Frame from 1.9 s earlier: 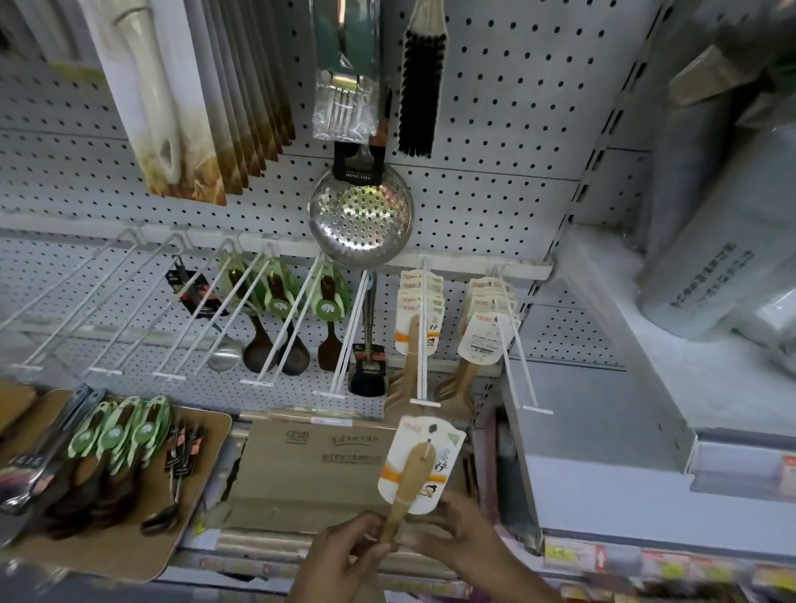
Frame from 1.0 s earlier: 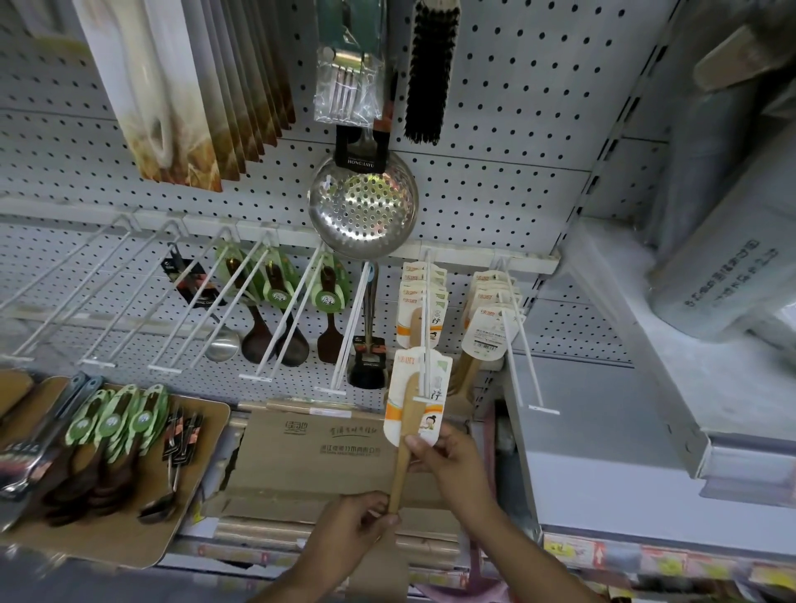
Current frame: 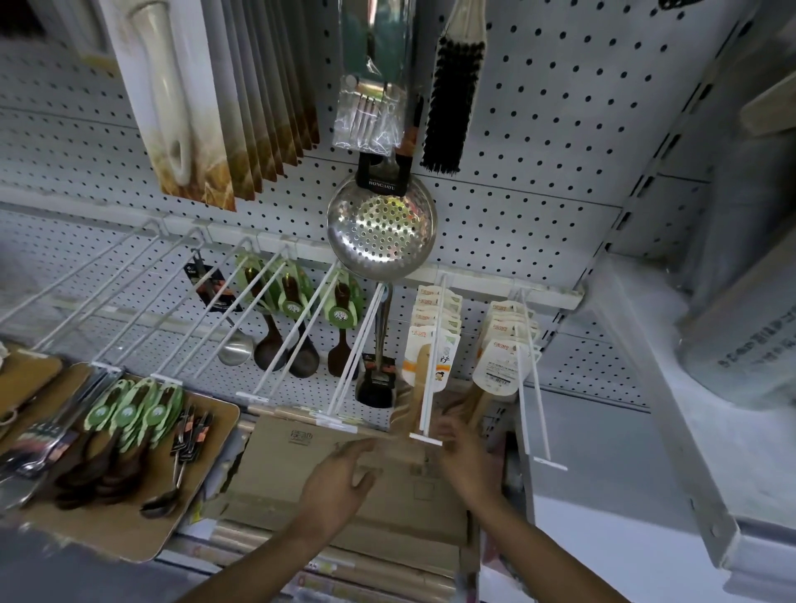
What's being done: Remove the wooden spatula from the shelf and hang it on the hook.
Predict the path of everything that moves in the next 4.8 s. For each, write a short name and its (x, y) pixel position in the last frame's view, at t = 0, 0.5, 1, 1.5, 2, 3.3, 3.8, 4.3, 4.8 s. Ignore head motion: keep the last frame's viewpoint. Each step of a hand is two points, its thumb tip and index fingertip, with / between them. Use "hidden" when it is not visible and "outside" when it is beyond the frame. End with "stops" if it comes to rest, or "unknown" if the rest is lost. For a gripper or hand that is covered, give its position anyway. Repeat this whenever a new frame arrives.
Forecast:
left hand: (377, 470)/(377, 438) (254, 500)/(256, 460) outside outside outside outside unknown
right hand: (427, 437)/(428, 428) (318, 480)/(301, 452) outside outside outside outside outside outside outside

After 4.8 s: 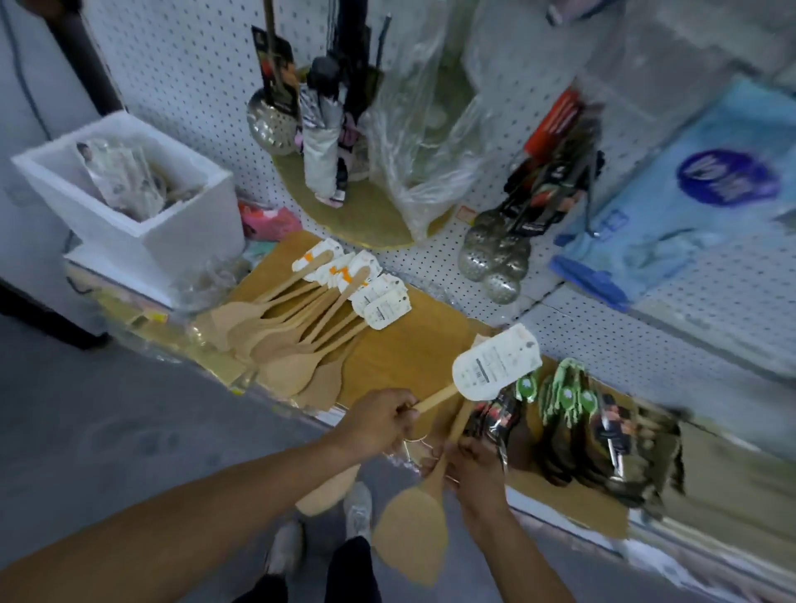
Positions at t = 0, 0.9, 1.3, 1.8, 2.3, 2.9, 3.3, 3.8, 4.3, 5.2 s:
wooden spatula with card label: (419, 407) outside outside outside outside outside outside outside outside outside
wooden spatula with card label: (458, 429) outside outside outside outside outside outside outside outside outside
left hand: (415, 413)/(415, 424) outside outside outside outside outside outside outside outside outside
right hand: (445, 449)/(441, 454) outside outside outside outside outside outside outside outside outside

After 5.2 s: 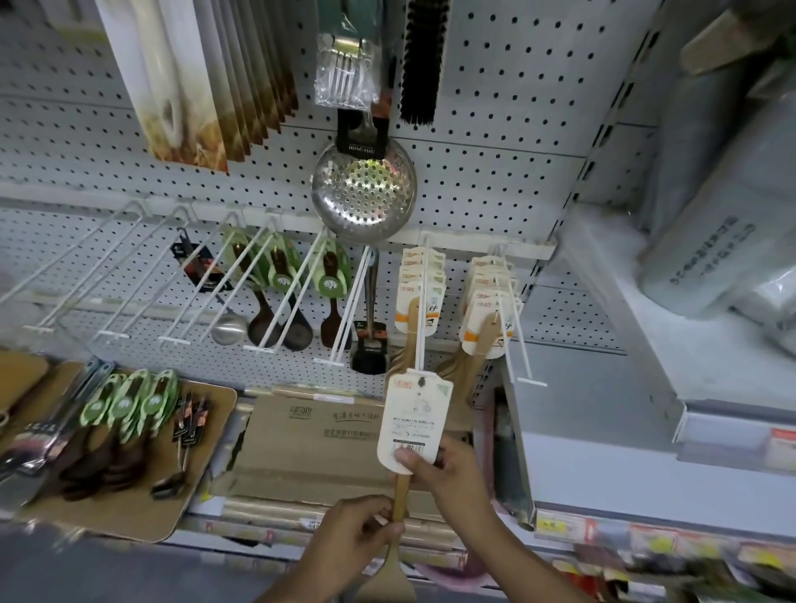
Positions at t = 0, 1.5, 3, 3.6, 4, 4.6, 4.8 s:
wooden spatula with card label: (400, 497) (404, 393) hidden hidden hidden hidden hidden
left hand: (400, 526)/(404, 526) (394, 440)/(398, 421) outside outside outside outside outside
right hand: (400, 454)/(400, 436) (403, 366)/(413, 351) outside outside outside outside outside

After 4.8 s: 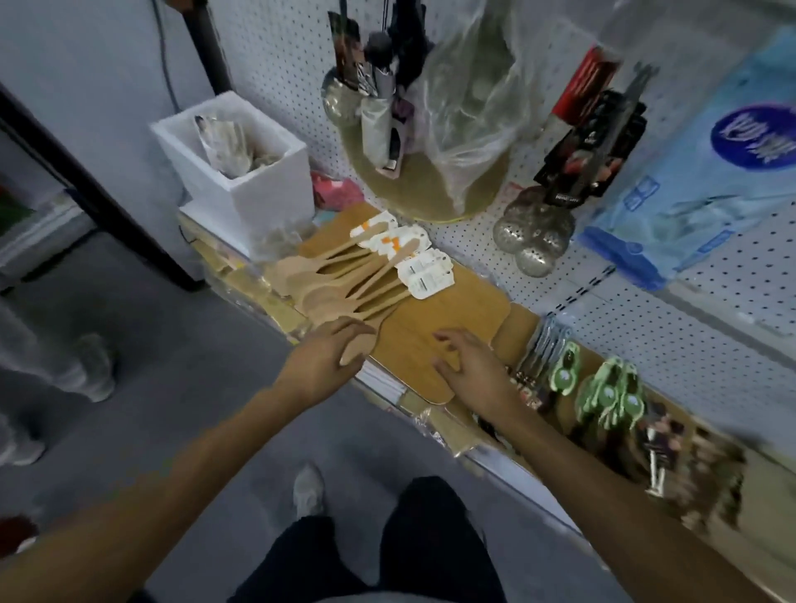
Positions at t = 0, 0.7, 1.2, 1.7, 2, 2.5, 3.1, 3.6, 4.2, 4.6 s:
wooden spatula with card label: (383, 302) (384, 306) (403, 323) (415, 344) (405, 353) (503, 427) outside outside outside outside
wooden spatula with card label: hidden (384, 308) (396, 315) (414, 343) (428, 360) (579, 516) outside outside outside outside
left hand: (363, 355)/(373, 332) (381, 311)/(380, 311) (391, 328)/(401, 319) (397, 348)/(416, 337) (398, 356)/(407, 353) (493, 449)/(506, 437) outside outside outside outside
right hand: (432, 359)/(434, 335) (388, 313)/(384, 320) (397, 324)/(399, 331) (418, 360)/(413, 356) (427, 379)/(433, 371) (546, 507)/(550, 511) outside outside outside outside

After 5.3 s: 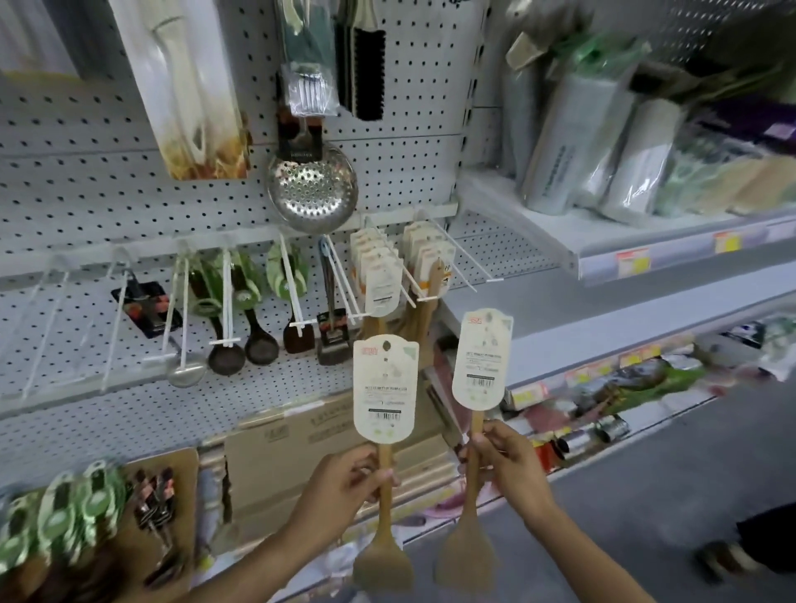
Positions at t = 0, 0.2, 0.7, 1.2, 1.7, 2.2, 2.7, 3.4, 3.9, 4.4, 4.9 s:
wooden spatula with card label: (386, 463) (394, 442) (400, 419) (422, 408) (429, 413) (432, 408) (423, 405) (407, 378) (399, 360) (391, 326) (391, 326)
wooden spatula with card label: (475, 445) (476, 423) (474, 399) (465, 368) (453, 345) (434, 314) stops
left hand: (388, 471)/(393, 469) (399, 447)/(405, 444) (407, 424)/(414, 415) (433, 410)/(439, 399) (440, 412)/(444, 400) (443, 406)/(440, 405) (439, 414)/(438, 407) (417, 390)/(414, 394) (408, 372)/(412, 371) (372, 375)/(365, 355) (296, 440)/(274, 409)
right hand: (477, 437)/(475, 445) (478, 414)/(477, 421) (476, 388)/(476, 396) (466, 357)/(464, 361) (454, 331)/(456, 342) (443, 392)/(428, 367) (421, 365)/(413, 355) (403, 335)/(398, 323) (396, 323)/(389, 314) (408, 354)/(395, 340) (337, 401)/(306, 381)

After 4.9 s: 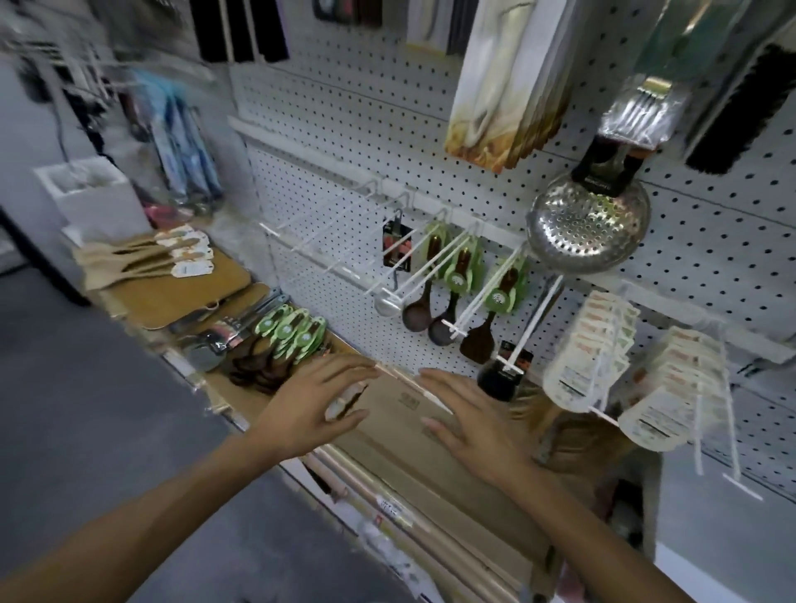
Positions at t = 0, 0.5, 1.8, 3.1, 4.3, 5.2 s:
wooden spatula with card label: hidden hidden outside (104, 243) (32, 228) outside
wooden spatula with card label: (149, 275) (149, 275) (149, 275) (149, 275) (57, 251) outside
left hand: (371, 410)/(379, 373) (110, 383)/(123, 341) outside (100, 255)/(114, 249) (42, 243)/(42, 244) outside
right hand: (423, 415)/(418, 376) (167, 380)/(173, 346) outside/(1, 214) (119, 262)/(124, 268) (46, 245)/(50, 251) outside

